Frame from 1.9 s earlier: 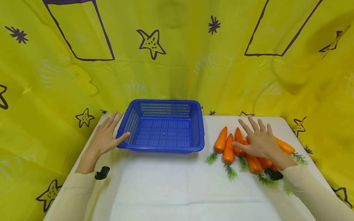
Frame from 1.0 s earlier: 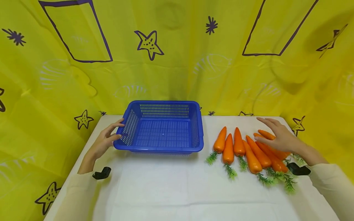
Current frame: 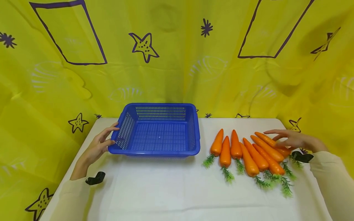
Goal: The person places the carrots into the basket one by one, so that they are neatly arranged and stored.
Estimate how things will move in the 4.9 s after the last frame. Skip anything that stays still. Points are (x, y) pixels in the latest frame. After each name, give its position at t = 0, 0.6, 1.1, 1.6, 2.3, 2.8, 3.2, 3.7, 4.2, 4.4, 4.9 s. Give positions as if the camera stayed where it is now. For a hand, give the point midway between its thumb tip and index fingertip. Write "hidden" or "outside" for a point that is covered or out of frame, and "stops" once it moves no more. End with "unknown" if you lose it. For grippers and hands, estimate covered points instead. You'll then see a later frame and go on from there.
orange toy carrot with green leaves: (272, 142) (275, 143) (274, 144) (274, 136) (259, 117) (229, 110) (200, 109) (170, 114) (150, 120) (143, 123) (137, 130)
right hand: (271, 140) (272, 142) (272, 141) (271, 132) (258, 113) (230, 105) (200, 104) (169, 109) (149, 115) (143, 119) (136, 126)

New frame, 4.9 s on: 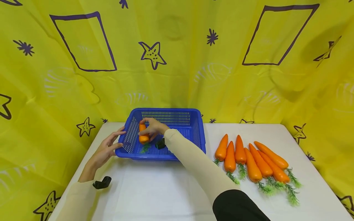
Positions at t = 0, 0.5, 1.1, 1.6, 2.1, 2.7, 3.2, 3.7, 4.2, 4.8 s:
right hand: (142, 130) (139, 133) (139, 134) (140, 133) (148, 129) (171, 124) (200, 124) (232, 125) (261, 132) (271, 146)

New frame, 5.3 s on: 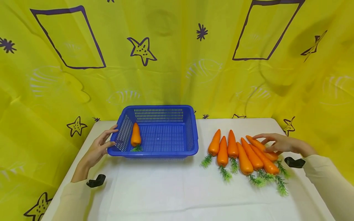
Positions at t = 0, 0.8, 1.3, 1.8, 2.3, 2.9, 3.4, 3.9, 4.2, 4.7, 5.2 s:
orange toy carrot with green leaves: (263, 148) (263, 149) (263, 149) (263, 149) (268, 143) (275, 127) (272, 117) (256, 109) (237, 105) (208, 105) (183, 109)
right hand: (261, 146) (261, 147) (261, 147) (261, 147) (265, 140) (270, 124) (269, 112) (254, 104) (235, 101) (206, 100) (181, 105)

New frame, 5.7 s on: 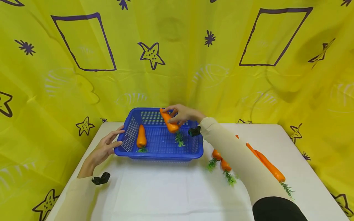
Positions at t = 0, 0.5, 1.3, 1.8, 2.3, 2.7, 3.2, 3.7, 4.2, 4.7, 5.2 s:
orange toy carrot with green leaves: (170, 122) (159, 129) (151, 136) stops
right hand: (167, 117) (157, 125) (149, 132) (146, 133) (145, 132) (148, 132) (155, 131) (167, 123) (199, 123) (238, 131) (262, 139)

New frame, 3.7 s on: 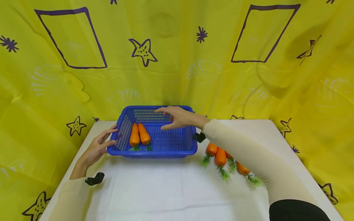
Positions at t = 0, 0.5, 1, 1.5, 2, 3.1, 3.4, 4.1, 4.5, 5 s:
orange toy carrot with green leaves: (262, 162) (262, 162) (262, 162) (262, 162) (262, 162) (263, 162) (263, 162) (266, 159) (269, 147) (271, 134)
right hand: (160, 121) (193, 120) (231, 127) (254, 134) (258, 142) (259, 155) (259, 156) (261, 152) (265, 140) (268, 127)

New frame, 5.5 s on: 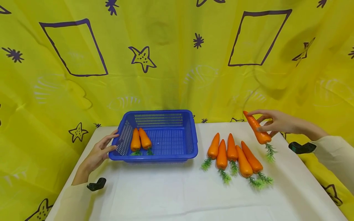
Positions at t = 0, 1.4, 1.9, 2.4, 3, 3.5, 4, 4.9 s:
orange toy carrot with green leaves: (258, 128) (178, 121) (158, 131) (154, 136) stops
right hand: (255, 122) (173, 116) (155, 126) (151, 131) (147, 134) (146, 134) (147, 133) (153, 128)

